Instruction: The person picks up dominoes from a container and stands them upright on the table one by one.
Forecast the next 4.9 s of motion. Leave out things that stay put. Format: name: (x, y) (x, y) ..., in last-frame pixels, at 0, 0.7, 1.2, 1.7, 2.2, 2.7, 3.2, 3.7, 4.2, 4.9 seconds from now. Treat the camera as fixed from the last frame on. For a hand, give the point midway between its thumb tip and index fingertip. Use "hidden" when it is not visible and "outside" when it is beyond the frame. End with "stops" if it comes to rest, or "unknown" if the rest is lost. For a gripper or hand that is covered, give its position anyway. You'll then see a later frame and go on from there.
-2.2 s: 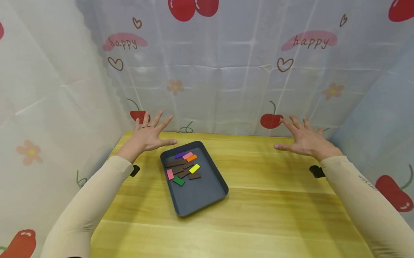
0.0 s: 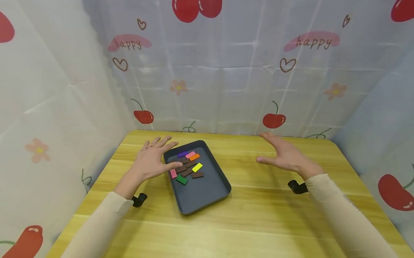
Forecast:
left hand: (182, 154) (191, 176) (194, 191) (188, 187) (177, 172) (168, 165) stops
right hand: (259, 146) (245, 151) (235, 154) (227, 154) (216, 153) (204, 156) (196, 159) (195, 162) (194, 167) (194, 170)

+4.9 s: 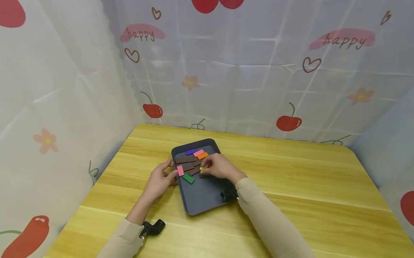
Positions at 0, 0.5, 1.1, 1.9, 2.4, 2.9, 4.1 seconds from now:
brown domino: (204, 176) (204, 174) (203, 175) (203, 176) (202, 174) (210, 164) (249, 159)
right hand: (203, 171) (204, 174) (204, 177) (204, 177) (203, 176) (205, 169) (249, 161)

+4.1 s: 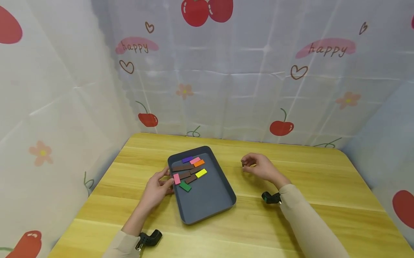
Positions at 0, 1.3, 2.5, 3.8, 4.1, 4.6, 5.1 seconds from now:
brown domino: (244, 164) (252, 170) (251, 171) hidden hidden (250, 169) (250, 169)
right hand: (243, 166) (253, 171) (251, 172) (238, 162) (227, 162) (209, 164) (198, 167)

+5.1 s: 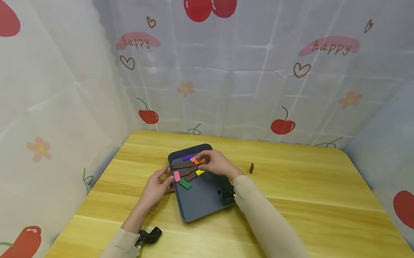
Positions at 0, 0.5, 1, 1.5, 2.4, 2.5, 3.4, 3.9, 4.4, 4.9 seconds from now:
yellow domino: (201, 172) (201, 172) (200, 171) (201, 172) (201, 173) (201, 173) (202, 170) (205, 167) (214, 165) (231, 166)
right hand: (199, 165) (198, 167) (200, 169) (202, 173) (201, 175) (201, 175) (202, 171) (205, 168) (215, 167) (232, 169)

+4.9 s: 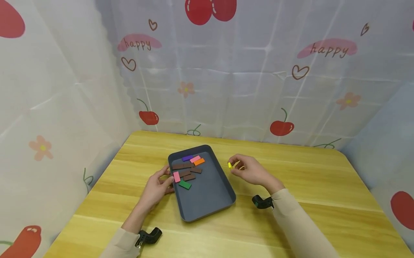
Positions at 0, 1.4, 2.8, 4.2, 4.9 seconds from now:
yellow domino: (230, 166) (260, 165) (257, 168) (257, 169) hidden
right hand: (232, 169) (260, 166) (258, 169) (258, 169) (253, 163)

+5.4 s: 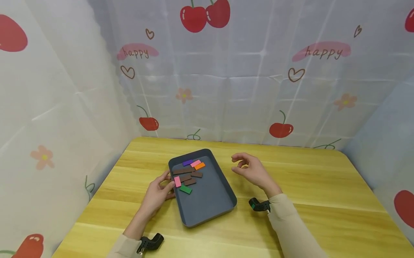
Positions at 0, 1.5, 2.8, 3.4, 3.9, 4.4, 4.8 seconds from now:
right hand: (233, 163) (202, 167) (196, 173) (196, 175) (197, 175) (197, 174) (197, 171)

